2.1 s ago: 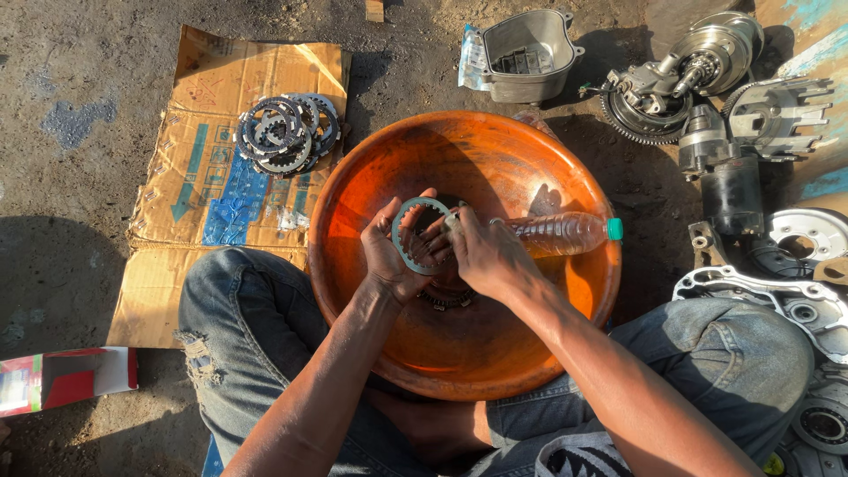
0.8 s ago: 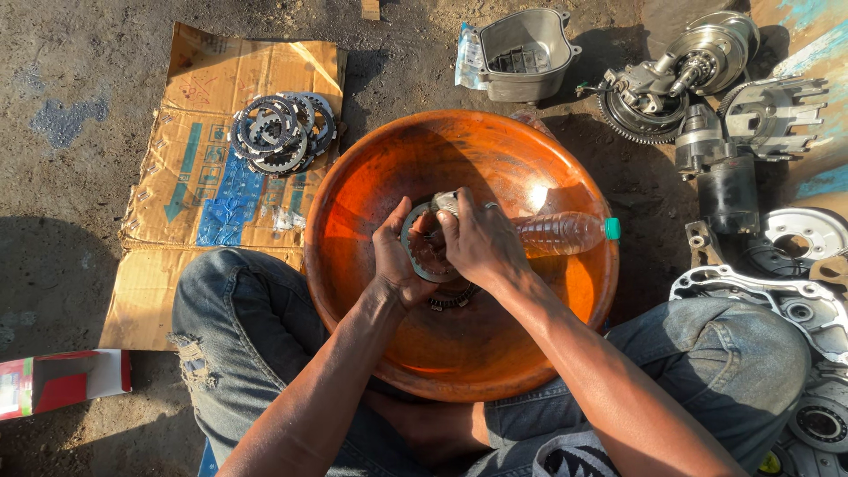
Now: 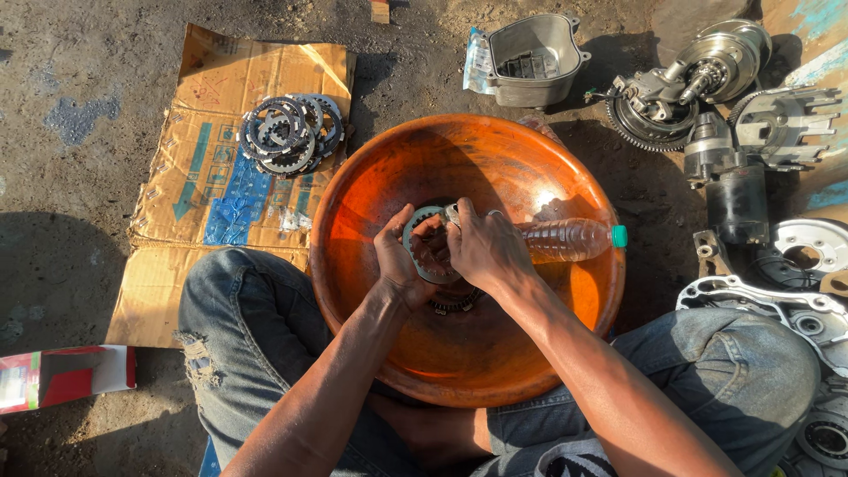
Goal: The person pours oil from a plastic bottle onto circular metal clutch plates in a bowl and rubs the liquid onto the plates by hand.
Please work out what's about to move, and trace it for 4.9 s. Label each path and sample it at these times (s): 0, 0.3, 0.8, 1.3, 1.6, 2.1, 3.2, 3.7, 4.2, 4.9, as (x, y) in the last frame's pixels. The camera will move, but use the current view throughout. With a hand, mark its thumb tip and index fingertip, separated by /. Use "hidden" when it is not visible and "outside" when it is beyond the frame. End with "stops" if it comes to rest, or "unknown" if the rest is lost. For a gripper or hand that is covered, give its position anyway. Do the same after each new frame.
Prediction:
toothed metal clutch plate: (435, 244) (426, 238) (422, 235) (431, 241) (437, 243) (434, 241) (433, 243) (424, 235) (422, 237) (446, 223)
plastic oil bottle with green cap: (559, 240) (559, 240) (547, 242) (539, 178) (540, 169) (543, 167) (501, 181) (507, 194) (529, 186) (564, 157)
small grey scrubber: (453, 215) (481, 225) hidden hidden hidden hidden hidden hidden hidden hidden
left hand: (403, 205)/(437, 220) (390, 204)/(437, 205) (383, 206)/(430, 200) (398, 209)/(443, 203) (406, 208)/(454, 210) (402, 207)/(447, 205) (404, 206)/(448, 208) (390, 204)/(439, 201) (382, 208)/(437, 201) (408, 199)/(444, 218)
right hand: (451, 226)/(464, 213) (477, 241)/(494, 224) (529, 260)/(522, 223) (528, 168)/(524, 166) (518, 174)/(531, 154) (527, 171)/(543, 150) (479, 203)/(495, 161) (479, 223)/(493, 171) (504, 203)/(521, 155) (535, 165)/(554, 134)

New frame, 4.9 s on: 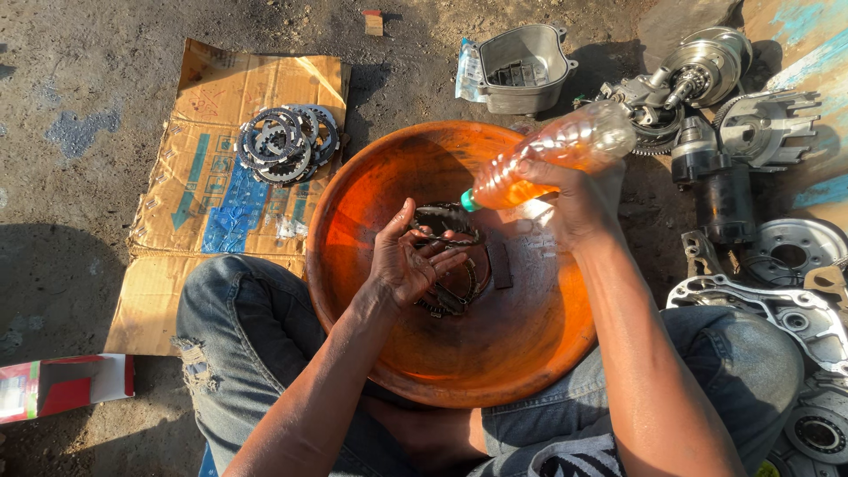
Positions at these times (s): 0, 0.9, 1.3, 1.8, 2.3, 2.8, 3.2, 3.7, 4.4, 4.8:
toothed metal clutch plate: (441, 225) (440, 219) (433, 214) (422, 218) (429, 222) (432, 221) (425, 216) (427, 209) stops
plastic oil bottle with green cap: (553, 158) (510, 176) (508, 180) (529, 176) (542, 158) (530, 172) (528, 180) (545, 169) (539, 172) (538, 173)
left hand: (403, 202)/(439, 221) (405, 204)/(449, 223) (394, 200)/(441, 212) (381, 206)/(440, 209) (388, 208)/(455, 218) (391, 208)/(455, 216) (385, 208)/(444, 210) (396, 203)/(439, 199) (409, 209)/(429, 199) (409, 210)/(428, 197)
right hand: (526, 166)/(544, 136) (481, 196)/(503, 153) (474, 211)/(490, 169) (495, 195)/(512, 152) (509, 174)/(530, 143) (502, 191)/(519, 149) (499, 201)/(513, 157) (522, 189)/(534, 149) (512, 192)/(525, 157) (513, 192)/(526, 154)

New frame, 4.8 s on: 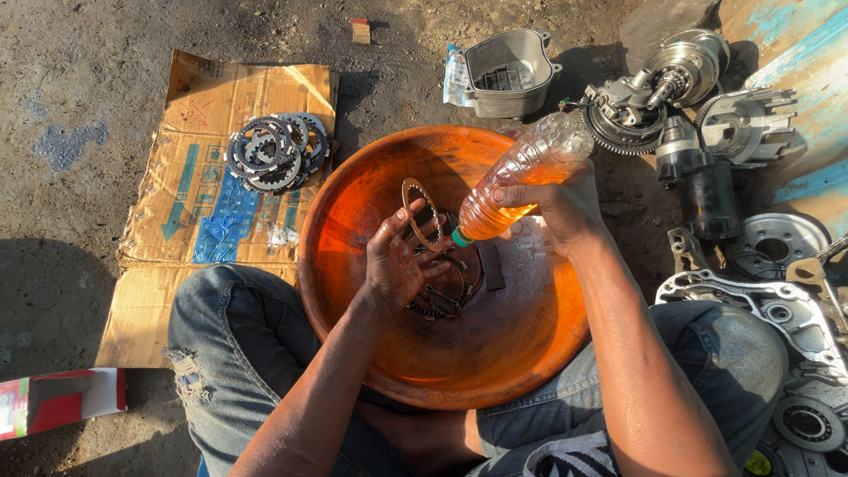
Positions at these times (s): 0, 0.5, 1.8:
toothed metal clutch plate: (421, 215) (424, 220) (260, 142)
plastic oil bottle with green cap: (525, 176) (567, 177) (542, 253)
left hand: (400, 215)/(419, 202) (415, 223)/(426, 209) (328, 148)/(317, 143)
right hand: (500, 195)/(512, 157) (563, 143)/(556, 147) (483, 257)/(498, 220)

